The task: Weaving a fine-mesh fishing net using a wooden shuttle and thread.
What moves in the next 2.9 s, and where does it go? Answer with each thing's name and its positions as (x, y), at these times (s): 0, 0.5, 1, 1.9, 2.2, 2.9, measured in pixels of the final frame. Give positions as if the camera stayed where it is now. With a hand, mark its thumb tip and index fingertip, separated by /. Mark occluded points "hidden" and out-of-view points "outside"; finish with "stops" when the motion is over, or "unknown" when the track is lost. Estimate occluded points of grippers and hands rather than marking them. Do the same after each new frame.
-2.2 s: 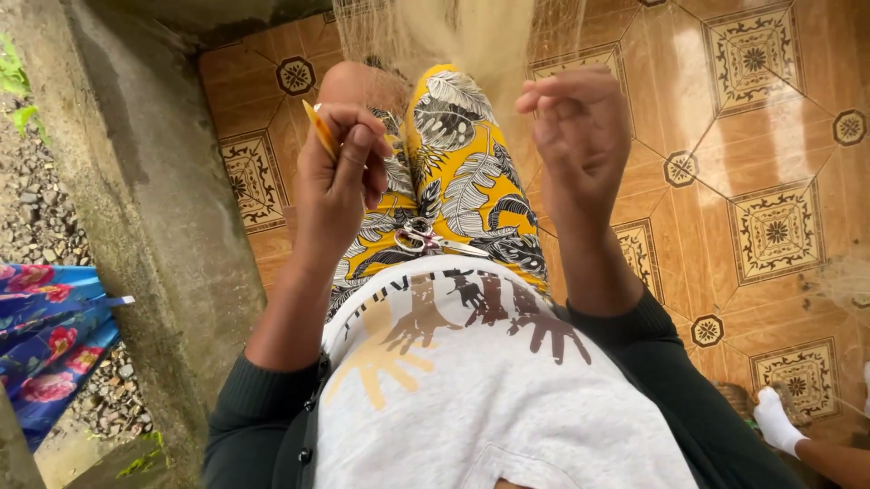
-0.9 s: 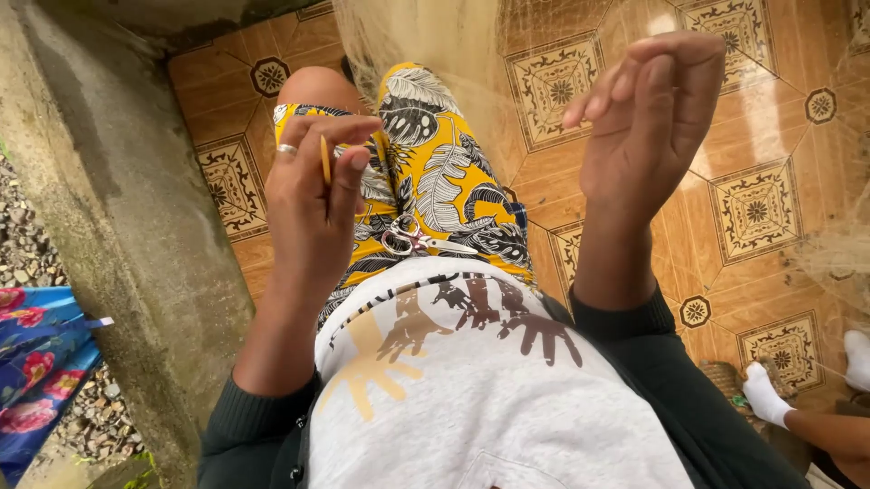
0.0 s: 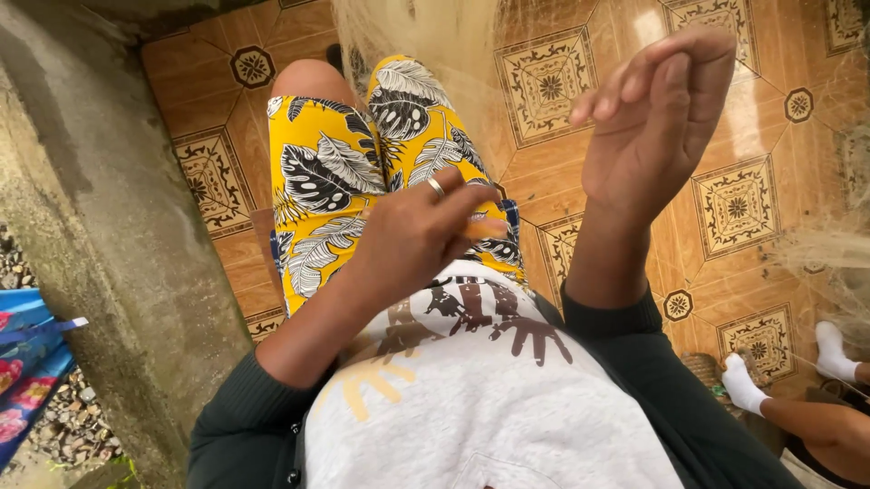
yellow wooden netting shuttle: (469, 227) (478, 63) (405, 57) (392, 52) (395, 54) (408, 115)
pale fine-mesh fishing net: (428, 41) (423, 24) (429, 40) (443, 36) (444, 31) (431, 30)
left hand: (494, 222)/(491, 196) (538, 76)/(523, 56) (458, 46)/(447, 56) (447, 42)/(435, 48) (450, 42)/(439, 47) (463, 96)/(464, 97)
right hand: (681, 66)/(671, 52) (699, 57)/(688, 43) (728, 27)/(717, 2) (646, 49)/(628, 34) (623, 45)/(621, 41) (638, 49)/(636, 56)

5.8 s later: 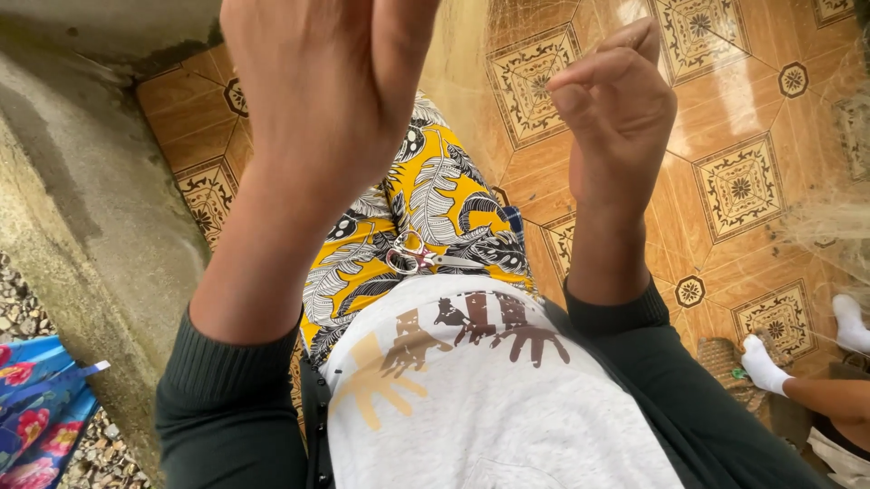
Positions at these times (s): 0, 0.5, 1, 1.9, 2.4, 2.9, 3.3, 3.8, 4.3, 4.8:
yellow wooden netting shuttle: hidden (538, 107) (543, 92) (621, 133) (628, 268) (530, 207) (460, 156) (395, 99) (334, 51) (368, 103)
pale fine-mesh fishing net: (465, 54) (419, 20) (437, 0) (431, 36) (422, 52) (423, 41) (427, 37) (419, 28) (426, 19) (426, 30)
left hand: outside (500, 113)/(528, 79) (506, 95)/(530, 72) (673, 183)/(660, 188) (671, 324)/(668, 336) (524, 261)/(506, 249) (485, 160)/(454, 133) (387, 113)/(314, 97) (255, 65)/(208, 39) (373, 111)/(294, 98)
right hand: (558, 91)/(565, 93) (572, 103)/(572, 103) (555, 115)/(561, 113) (559, 99)/(564, 105) (564, 95)/(573, 97) (588, 96)/(593, 94) (589, 90)/(591, 89) (581, 91)/(583, 92) stops

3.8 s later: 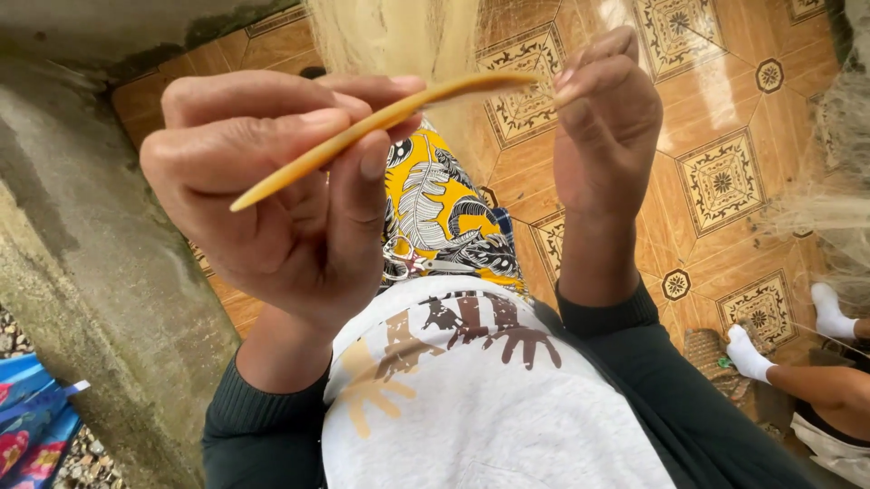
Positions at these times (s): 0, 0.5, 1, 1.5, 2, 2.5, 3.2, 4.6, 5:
yellow wooden netting shuttle: (381, 122) (317, 74) (353, 125) (461, 145) (525, 122) (522, 137) (512, 135) (589, 186) (543, 217)
pale fine-mesh fishing net: (405, 38) (412, 28) (412, 40) (415, 39) (423, 35) (426, 31) (424, 37) (416, 40) (414, 53)
left hand: (372, 135)/(297, 121) (235, 93)/(187, 63) (358, 132)/(277, 122) (519, 158)/(544, 123) (493, 135)/(520, 102) (489, 152)/(513, 117) (483, 146)/(504, 116) (634, 261)/(666, 278) (534, 236)/(564, 213)
right hand: (568, 100)/(571, 101) (571, 100)/(570, 99) (566, 103)/(569, 103) (571, 120)/(567, 118) (570, 122)/(564, 118) (569, 126)/(560, 126) (559, 135)/(553, 137) (532, 110)/(536, 114) (539, 109)/(540, 114)

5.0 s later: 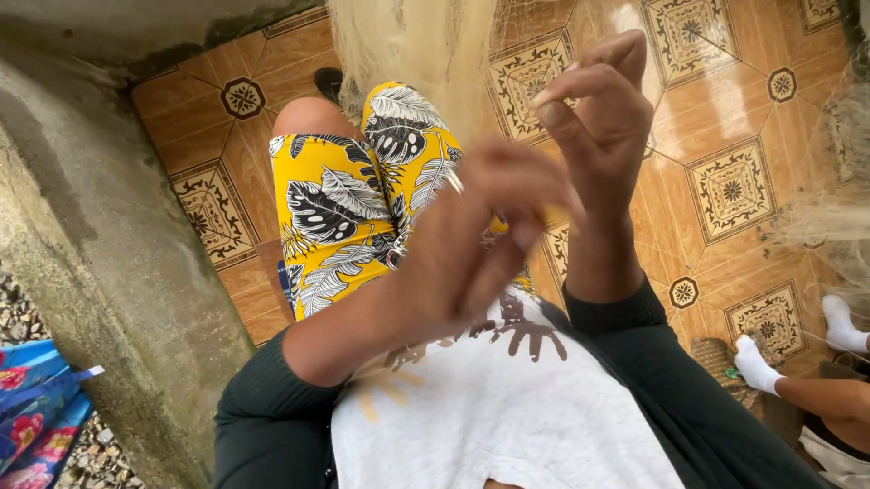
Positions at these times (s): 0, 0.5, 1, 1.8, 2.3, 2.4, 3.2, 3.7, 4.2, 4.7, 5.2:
yellow wooden netting shuttle: (546, 212) (426, 203) (426, 222) (437, 237) (380, 206) (380, 206) (402, 107) (391, 99) (418, 103) (450, 104) (412, 106)
pale fine-mesh fishing net: (421, 48) (418, 53) (428, 52) (434, 46) (433, 48) (429, 47) (405, 24) (417, 21) (424, 23) (430, 25) (441, 17)
left hand: (538, 231)/(568, 207) (507, 186)/(497, 101) (520, 196)/(524, 176) (516, 226)/(540, 208) (465, 197)/(476, 170) (468, 195)/(480, 169) (473, 110)/(452, 42) (437, 76)/(435, 78) (463, 83)/(460, 85) (496, 89)/(493, 93) (459, 88)/(456, 93)
right hand: (545, 105)/(546, 110) (545, 111)/(552, 115) (543, 120)/(550, 125) (536, 123)/(542, 128) (530, 134)/(531, 135) (529, 138)/(531, 139) (561, 135)/(559, 114) (621, 60)/(645, 40) (652, 37)/(661, 8) (703, 27)/(702, 17) (748, 21)/outside

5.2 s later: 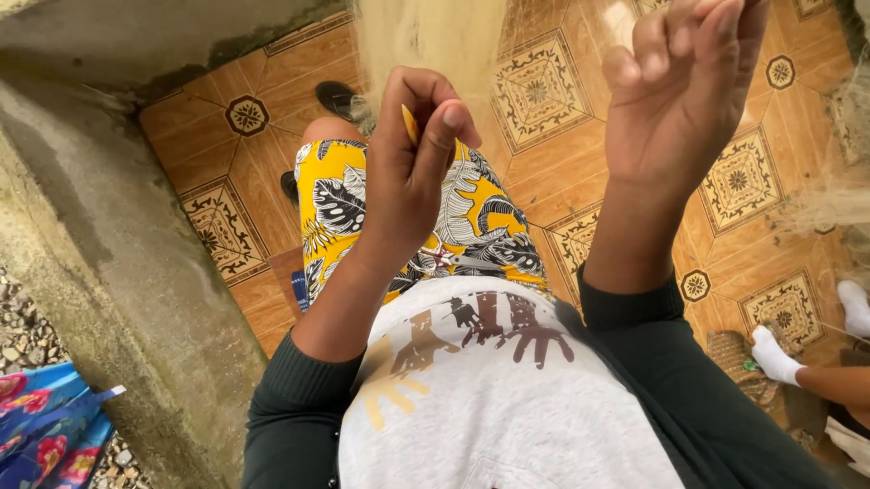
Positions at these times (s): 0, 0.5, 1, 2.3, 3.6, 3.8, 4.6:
yellow wooden netting shuttle: (411, 125) (426, 121) (448, 102) (462, 111) (453, 200) (450, 205) (345, 172)
pale fine-mesh fishing net: (435, 38) outside (413, 9) (423, 23) (416, 47) (420, 42) (449, 11)
left hand: (457, 106)/(453, 110) (473, 102)/(468, 108) (495, 85)/(489, 93) (519, 89)/(503, 90) (483, 173)/(485, 146) (487, 175)/(488, 156) (343, 139)/(381, 121)
right hand: (734, 28)/(717, 7) (688, 34)/(691, 32) (730, 33)/outside (627, 67)/(640, 78) (627, 80)/(625, 93) (627, 78)/(629, 92) (600, 91)/(607, 96)

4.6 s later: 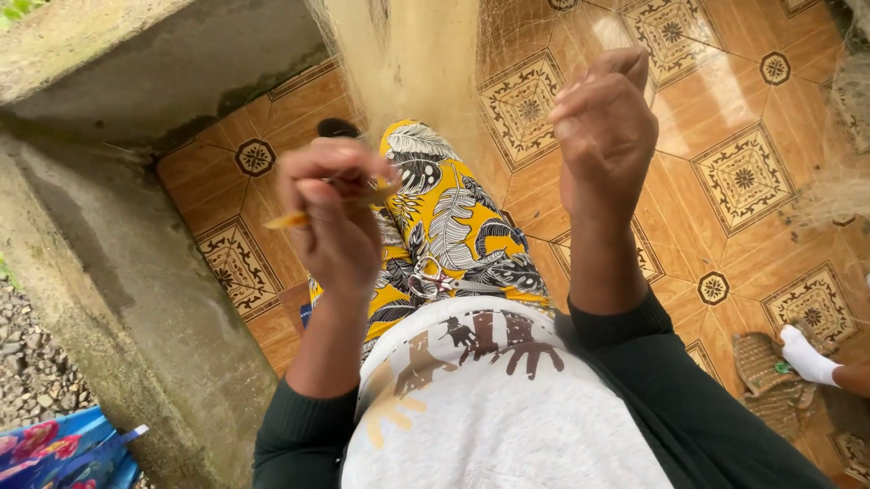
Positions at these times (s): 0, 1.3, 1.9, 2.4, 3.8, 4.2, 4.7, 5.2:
yellow wooden netting shuttle: (326, 209) (461, 152) (491, 116) (606, 275) (387, 155) (424, 181) (469, 186) (512, 248)
pale fine-mesh fishing net: (415, 61) (404, 61) (399, 60) (390, 90) (387, 91) (392, 87) (400, 81) (389, 85)
left hand: (321, 181)/(357, 162) (497, 150)/(511, 129) (577, 178)/(587, 160) (667, 335)/(685, 350) (447, 156)/(462, 122) (491, 157)/(486, 144) (529, 179)/(556, 156) (510, 311)/(528, 310)
right hand: (560, 117)/(565, 121) (549, 126)/(557, 128) (530, 131)/(540, 141) (548, 129)/(547, 126) (559, 120)/(556, 123) (549, 133)/(550, 135) (547, 134)/(549, 143) (542, 124)/(541, 132)

